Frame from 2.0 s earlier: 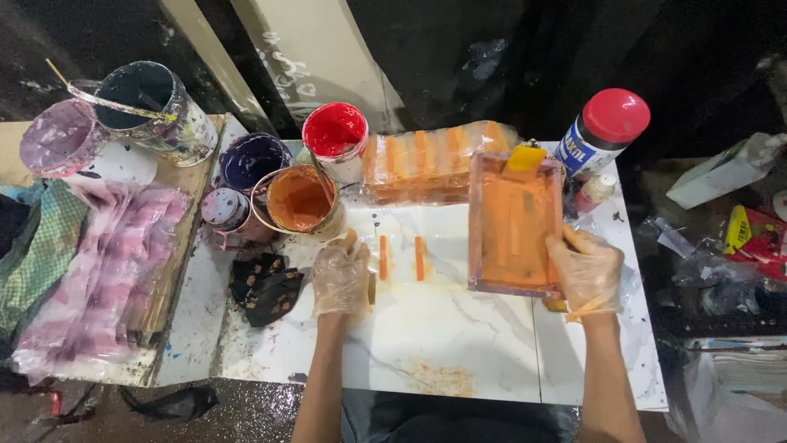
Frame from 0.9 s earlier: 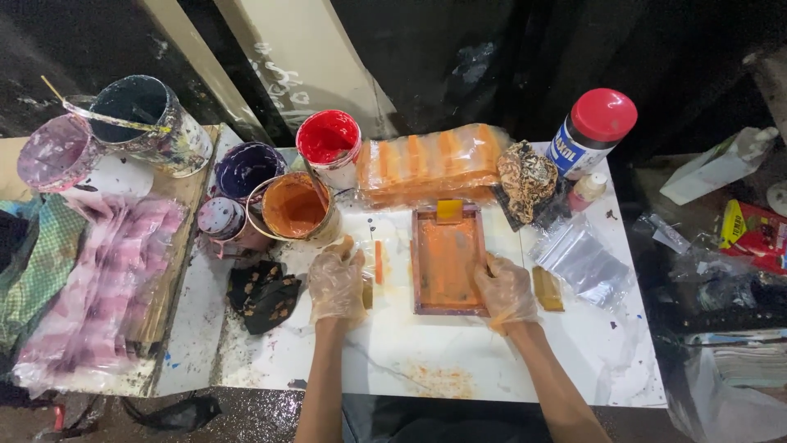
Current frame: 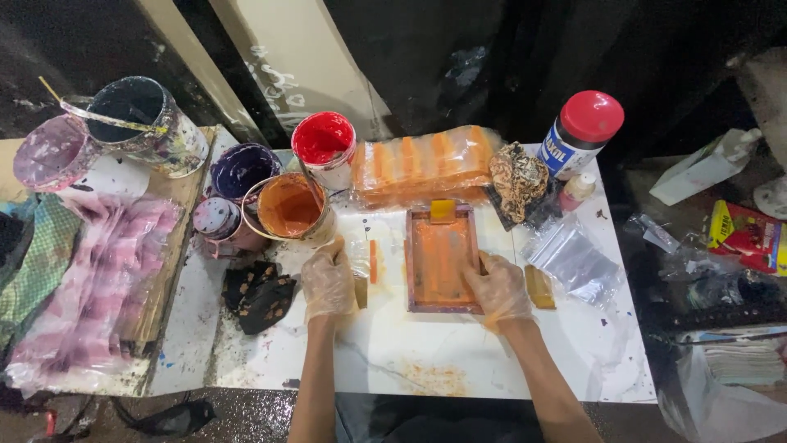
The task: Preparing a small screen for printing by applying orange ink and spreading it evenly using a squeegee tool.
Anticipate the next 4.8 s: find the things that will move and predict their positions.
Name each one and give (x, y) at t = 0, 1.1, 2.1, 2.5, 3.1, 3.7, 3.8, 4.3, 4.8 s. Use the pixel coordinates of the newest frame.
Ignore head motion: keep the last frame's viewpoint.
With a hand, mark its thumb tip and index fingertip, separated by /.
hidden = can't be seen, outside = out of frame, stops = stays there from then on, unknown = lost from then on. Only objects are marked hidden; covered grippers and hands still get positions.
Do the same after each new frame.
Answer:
small yellow squeegee: (441, 210) (444, 212) (438, 285) (429, 231) (449, 292) (443, 248) (437, 272) (430, 231) (446, 281)
clear plastic sheet with orange stripes: (389, 261) (386, 238) stops
left hand: (344, 250)/(343, 244) (416, 260)/(410, 255) (413, 256)/(409, 249) (413, 262)/(410, 258) (411, 258)/(408, 253) (412, 254)/(408, 247) (415, 256)/(411, 250) (411, 252)/(405, 232) (411, 259)/(410, 236)
right hand: (467, 267)/(474, 257) (445, 218)/(448, 211) (459, 277)/(455, 268) (440, 240)/(440, 243) (455, 290)/(455, 287) (444, 264)/(443, 270) (444, 292)/(442, 297) (435, 242)/(435, 237) (451, 270)/(451, 276)

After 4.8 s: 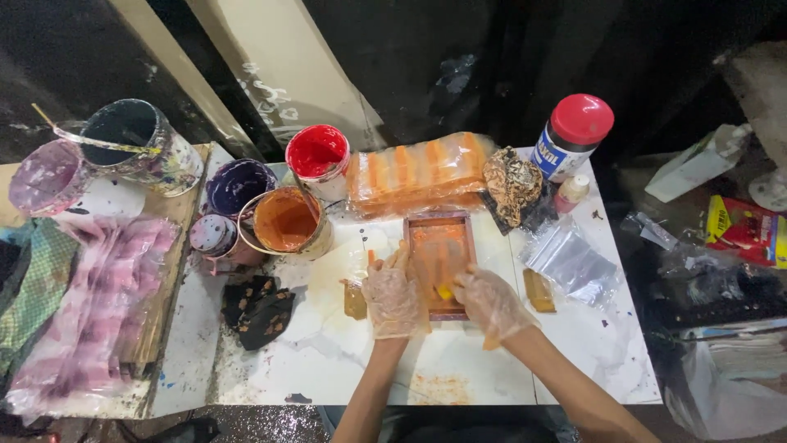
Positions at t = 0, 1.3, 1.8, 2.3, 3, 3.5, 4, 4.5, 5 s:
small yellow squeegee: (445, 292) (430, 301) (422, 237) (448, 287) (449, 229) (430, 292) (420, 240) (449, 291) (454, 240)
right hand: (449, 281)/(450, 287) (449, 312)/(454, 323) (430, 242)/(432, 243) (462, 295)/(464, 308) (449, 237)/(458, 239) (442, 275)/(446, 272) (432, 239)/(436, 244) (462, 284)/(461, 287) (455, 249)/(462, 249)

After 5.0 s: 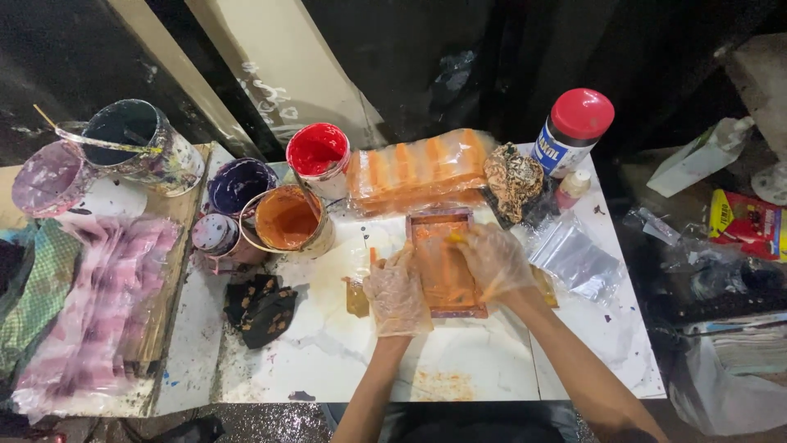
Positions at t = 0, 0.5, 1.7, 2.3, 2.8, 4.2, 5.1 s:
small wooden printing screen with orange ink: (444, 263) (444, 256) (443, 259) (441, 259) (445, 266) (451, 261) (527, 247)
small yellow squeegee: (456, 237) (435, 269) (442, 264) (449, 270) (439, 215) (452, 207) (535, 184)
clear plastic sheet with orange stripes: (385, 249) (385, 249) (385, 249) (385, 249) (385, 249) (400, 268) (417, 265)
left hand: (413, 269)/(413, 253) (416, 266)/(414, 254) (411, 271)/(413, 250) (411, 271)/(408, 247) (414, 271)/(411, 251) (355, 264)/(341, 251) (348, 257)/(348, 264)
right hand: (457, 246)/(464, 246) (443, 269)/(446, 271) (451, 269)/(451, 273) (455, 282)/(457, 283) (446, 216)/(448, 214) (485, 269)/(490, 265) (560, 265)/(574, 249)

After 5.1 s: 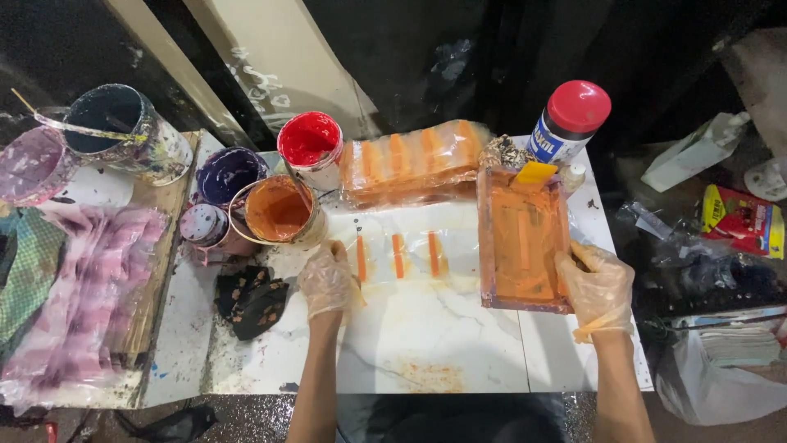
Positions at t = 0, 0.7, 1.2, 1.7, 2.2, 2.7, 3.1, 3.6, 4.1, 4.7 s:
small wooden printing screen with orange ink: (524, 240) (454, 251) (454, 247) (452, 249) (455, 251) (454, 246) (453, 246) (451, 246) (448, 251) (452, 245)
small yellow squeegee: (534, 176) (452, 201) (454, 198) (452, 198) (451, 202) (447, 202) (457, 220) (442, 270) (431, 226) (459, 284)
clear plastic sheet with orange stripes: (412, 256) (396, 256) (397, 255) (395, 256) (383, 245) stops
left hand: (343, 247)/(342, 255) (333, 249)/(330, 245) (331, 251)/(329, 256) (327, 252)/(325, 254) (413, 256)/(408, 245) (423, 254)/(417, 241) (424, 255)/(420, 248) (424, 258)/(422, 259) (423, 253)/(419, 263) (426, 254)/(421, 268)
right hand: (556, 258)/(571, 242) (484, 260)/(490, 254) (482, 257)/(488, 260) (481, 259)/(488, 263) (467, 206)/(466, 191) (450, 203)/(449, 197) (459, 223)/(460, 216) (456, 273)/(458, 276) (446, 232)/(440, 230) (478, 277)/(467, 277)

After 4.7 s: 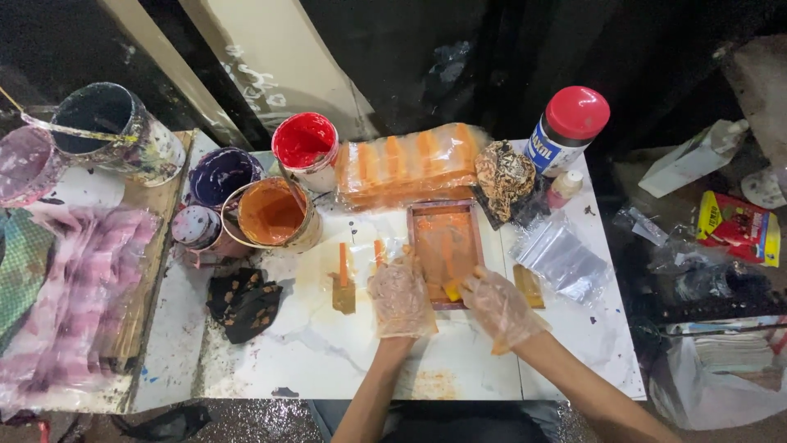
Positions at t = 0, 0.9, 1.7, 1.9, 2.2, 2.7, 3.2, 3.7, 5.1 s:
small yellow squeegee: (453, 292) (438, 280) (437, 254) (453, 283) (461, 255) (441, 256) (431, 238) (447, 276) (429, 227)
left hand: (418, 263)/(413, 276) (418, 264)/(415, 266) (416, 265)/(414, 265) (416, 265)/(413, 267) (415, 267)/(412, 257) (415, 266)/(414, 267) stops
right hand: (471, 285)/(460, 286) (446, 284)/(441, 284) (455, 260)/(443, 260) (456, 256)/(449, 254) (458, 243)/(460, 242) (440, 266)/(444, 270) (440, 242)/(442, 240) (446, 260)/(446, 262) (441, 232)/(443, 238)

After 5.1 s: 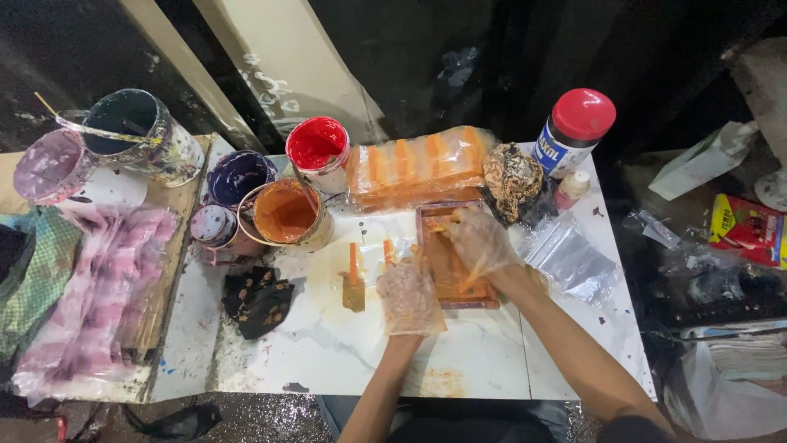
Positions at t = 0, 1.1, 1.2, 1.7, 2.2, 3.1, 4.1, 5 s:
small yellow squeegee: (438, 228) (457, 233) (451, 246) (452, 249) (450, 276) (448, 216) (453, 217) (457, 210)
clear plastic sheet with orange stripes: (385, 251) (385, 251) (385, 251) (385, 251) (385, 251) (385, 251) (396, 265) (397, 265)
left hand: (426, 262)/(421, 271) (428, 263)/(425, 270) (427, 262)/(423, 273) (425, 262)/(421, 264) (422, 264)/(420, 266) (427, 265)/(423, 263) (334, 261)/(338, 266) (338, 267)/(331, 259)
right hand: (450, 232)/(452, 238) (458, 245)/(464, 246) (456, 261)/(460, 263) (462, 260)/(456, 260) (482, 258)/(491, 268) (465, 213)/(457, 209) (475, 263)/(486, 264) (488, 258)/(492, 256)

